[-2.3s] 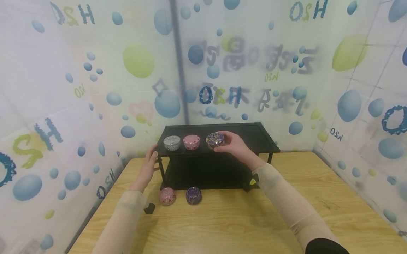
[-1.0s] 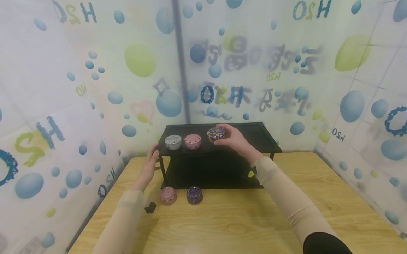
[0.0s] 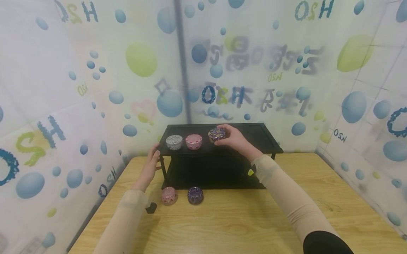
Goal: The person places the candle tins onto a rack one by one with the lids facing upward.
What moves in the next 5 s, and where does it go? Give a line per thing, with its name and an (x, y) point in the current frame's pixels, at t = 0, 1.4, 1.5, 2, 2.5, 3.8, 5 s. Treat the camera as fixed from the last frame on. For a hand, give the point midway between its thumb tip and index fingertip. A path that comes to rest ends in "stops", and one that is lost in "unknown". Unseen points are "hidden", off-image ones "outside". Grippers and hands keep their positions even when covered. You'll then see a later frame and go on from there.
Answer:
right hand: (212, 135) (211, 138) (211, 139) (211, 140) (211, 140) (214, 160) (197, 187)

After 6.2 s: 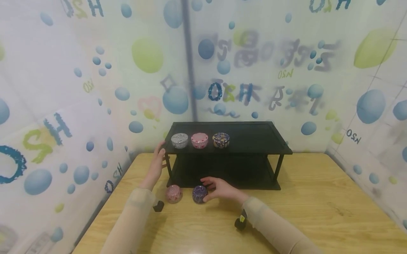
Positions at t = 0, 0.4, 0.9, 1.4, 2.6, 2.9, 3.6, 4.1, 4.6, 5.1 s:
purple patterned candle tin: (200, 194) (200, 194) (200, 194) (200, 194) (202, 193) (201, 192) (203, 190) (205, 188) (206, 186) (207, 183)
right hand: (199, 190) (196, 192) (195, 194) (195, 194) (196, 193) (197, 192) (199, 190) (200, 186) (202, 185) (204, 183)

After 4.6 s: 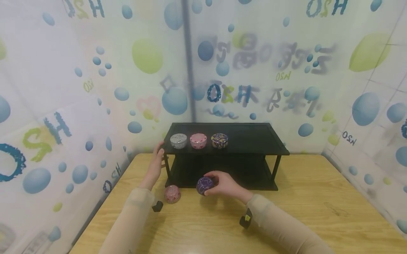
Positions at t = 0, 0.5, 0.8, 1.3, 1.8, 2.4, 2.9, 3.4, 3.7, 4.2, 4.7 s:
purple patterned candle tin: (205, 186) (206, 183) (206, 180) (205, 178) (205, 177) (207, 175) (207, 175) (208, 174) stops
right hand: (201, 185) (202, 183) (202, 179) (202, 178) (202, 177) (202, 175) (203, 174) (204, 174) stops

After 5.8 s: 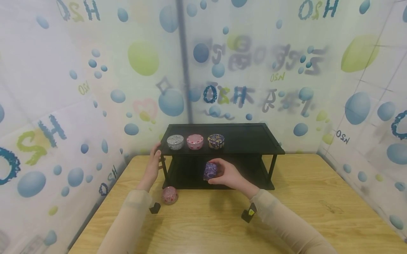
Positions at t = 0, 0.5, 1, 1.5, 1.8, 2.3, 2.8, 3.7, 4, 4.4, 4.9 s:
purple patterned candle tin: (211, 171) (212, 170) (213, 169) (215, 169) (215, 168) (218, 168) (220, 167) (223, 165) (224, 164) (226, 161) (228, 157)
right hand: (205, 172) (207, 172) (208, 171) (210, 170) (210, 169) (213, 168) (215, 167) (219, 165) (220, 164) (222, 161) (224, 158)

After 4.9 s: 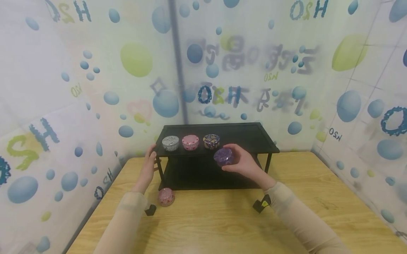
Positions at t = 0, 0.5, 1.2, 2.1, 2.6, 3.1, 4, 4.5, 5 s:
purple patterned candle tin: (224, 157) (226, 153) (231, 147) (231, 143) (232, 142) (233, 138) stops
right hand: (219, 158) (222, 154) (227, 148) (228, 144) (228, 143) (229, 139) stops

